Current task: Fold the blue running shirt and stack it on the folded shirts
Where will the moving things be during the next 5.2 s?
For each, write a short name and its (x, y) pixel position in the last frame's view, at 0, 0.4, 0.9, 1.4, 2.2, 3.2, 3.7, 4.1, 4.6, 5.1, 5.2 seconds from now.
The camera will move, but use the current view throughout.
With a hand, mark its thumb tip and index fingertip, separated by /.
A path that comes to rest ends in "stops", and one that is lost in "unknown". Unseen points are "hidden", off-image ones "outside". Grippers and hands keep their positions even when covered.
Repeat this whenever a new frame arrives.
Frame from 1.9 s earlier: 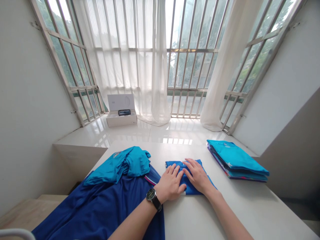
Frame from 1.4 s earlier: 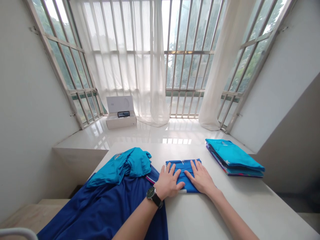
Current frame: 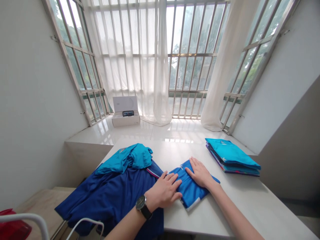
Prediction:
blue marathon running shirt: (190, 185) (189, 177) (189, 176) (189, 176) (190, 184) (192, 197) (192, 207) (194, 210) (197, 202) (189, 188) (187, 190)
left hand: (184, 196)/(183, 182) (188, 194)/(186, 181) (184, 190)/(186, 186) (185, 189)/(188, 191) (202, 224)/(194, 197) (184, 216)/(188, 211) (177, 208)/(177, 214) (177, 207)/(176, 216) (179, 185)/(184, 188) (173, 179)/(175, 183) (174, 184)/(175, 183)

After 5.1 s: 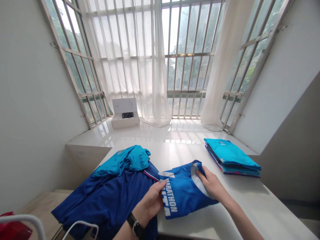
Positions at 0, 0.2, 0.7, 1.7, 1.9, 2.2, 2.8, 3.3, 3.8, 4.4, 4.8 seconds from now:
blue marathon running shirt: (186, 190) (184, 193) (186, 191) (188, 197) (196, 216) (194, 223) (203, 212) (226, 179) (239, 134) (233, 145) (236, 153)
left hand: (169, 181)/(171, 185) (170, 186)/(171, 185) (179, 214)/(183, 198) outside/(208, 210) outside/(216, 229) outside/(198, 225) (194, 226)/(206, 222) (212, 196)/(224, 190) (244, 150)/(244, 144) (248, 165)/(237, 152) (210, 172)/(202, 158)
right hand: (197, 171)/(198, 174) (192, 172)/(193, 174) (197, 206)/(199, 199) unknown

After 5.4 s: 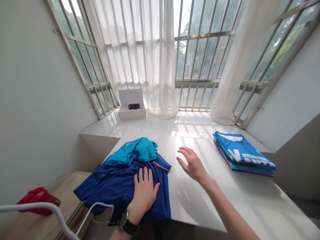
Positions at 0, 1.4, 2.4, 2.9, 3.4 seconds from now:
turquoise T-shirt with white print: (133, 151) (193, 158) (177, 172) (177, 167) (177, 167)
left hand: (155, 183)/(151, 170) (149, 164)/(144, 165) (156, 186)/(158, 176) unknown
right hand: (179, 158)/(177, 152) (249, 116)/(258, 137) (176, 171)/(180, 161) (178, 163)/(182, 154) (179, 163)/(183, 155)

